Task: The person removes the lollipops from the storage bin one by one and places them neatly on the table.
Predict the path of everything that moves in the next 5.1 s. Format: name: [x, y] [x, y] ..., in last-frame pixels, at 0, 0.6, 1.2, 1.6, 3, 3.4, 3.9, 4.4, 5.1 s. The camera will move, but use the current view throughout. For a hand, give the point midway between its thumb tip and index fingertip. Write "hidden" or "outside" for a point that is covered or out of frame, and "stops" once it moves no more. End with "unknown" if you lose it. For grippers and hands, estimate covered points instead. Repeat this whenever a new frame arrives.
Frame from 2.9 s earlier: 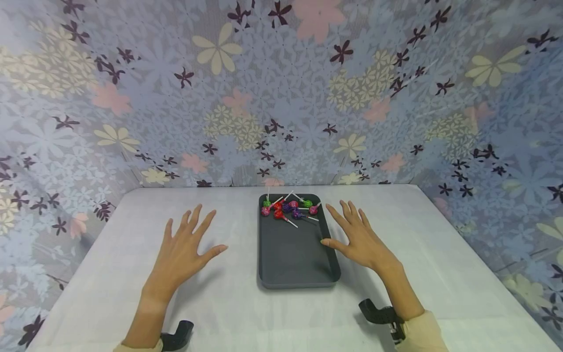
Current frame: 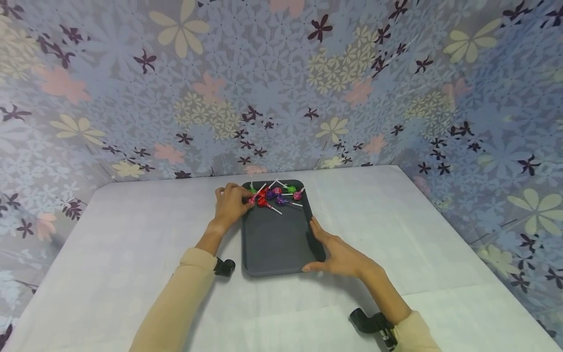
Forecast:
pink lollipop: [252, 200] [245, 194] [215, 195] [191, 194] [173, 196] [171, 201] [167, 202] [178, 200] [181, 202]
left hand: [262, 199] [256, 192] [226, 196] [200, 193] [181, 195] [179, 199] [180, 202] [187, 198] [190, 200]

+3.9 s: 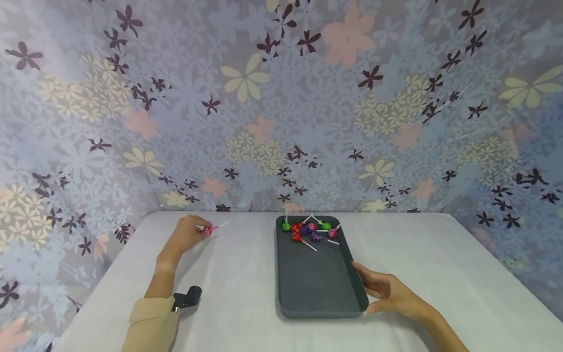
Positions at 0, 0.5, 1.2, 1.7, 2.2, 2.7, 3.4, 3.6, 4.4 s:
pink lollipop: [208, 230] [219, 229] stops
left hand: [220, 231] [226, 227] [229, 230] [229, 228] [233, 223] [276, 216] [307, 228] [308, 230] [306, 235]

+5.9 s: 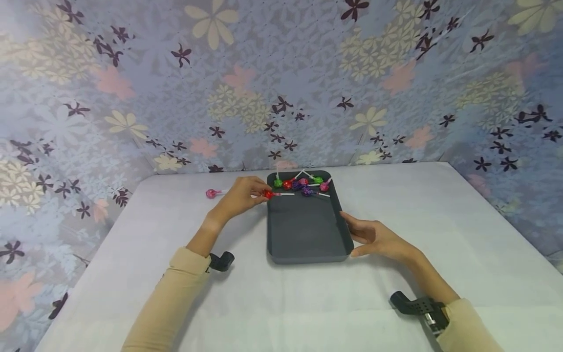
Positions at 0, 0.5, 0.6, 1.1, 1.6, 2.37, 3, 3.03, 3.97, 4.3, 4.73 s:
red lollipop: [268, 195] [246, 199] [242, 199] [222, 201] [208, 206] [210, 206] [213, 208] [213, 207] hidden hidden [212, 207]
left hand: [277, 195] [255, 197] [251, 199] [231, 201] [218, 206] [219, 205] [221, 206] [221, 206] [242, 197] [267, 189] [289, 185]

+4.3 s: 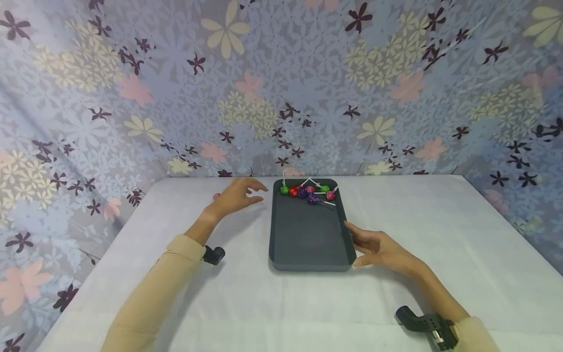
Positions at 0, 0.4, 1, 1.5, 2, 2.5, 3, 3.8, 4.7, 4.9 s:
purple lollipop: [313, 199] [313, 199] [313, 199] [313, 199] [313, 199] [316, 200] [316, 203] [314, 202] [284, 190] [274, 192]
left hand: [272, 195] [294, 191] [314, 189] [320, 191] [321, 194] [323, 198] [323, 200] [323, 201] [293, 192] [282, 193]

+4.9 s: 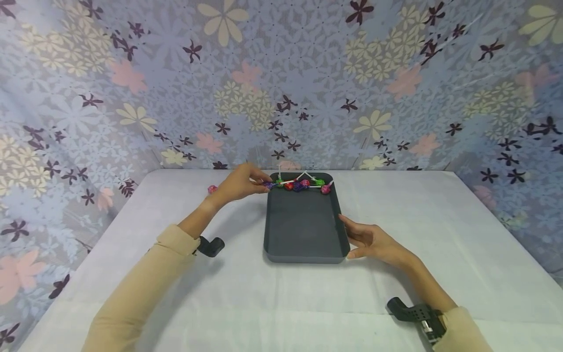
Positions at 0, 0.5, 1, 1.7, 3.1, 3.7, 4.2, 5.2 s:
purple lollipop: [270, 185] [247, 190] [224, 204] [213, 215] stops
left hand: [278, 187] [255, 192] [235, 204] [223, 215] [220, 208] [242, 197] [270, 188] [284, 185]

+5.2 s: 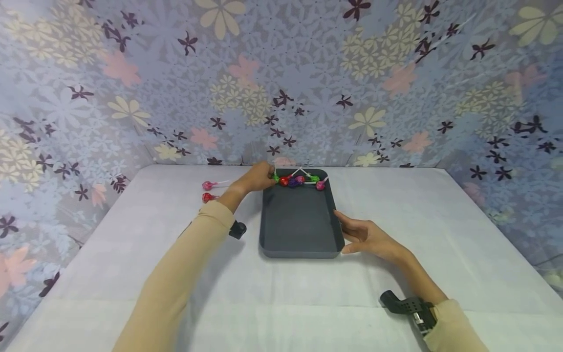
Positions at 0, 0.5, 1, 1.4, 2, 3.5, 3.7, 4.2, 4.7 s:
green lollipop: [276, 180] [278, 179] [277, 187] [276, 191] [279, 187] [259, 202] [251, 205] [223, 217] [205, 225]
left hand: [280, 180] [282, 179] [282, 190] [287, 192] [292, 190] [270, 204] [262, 208] [234, 217] [215, 227]

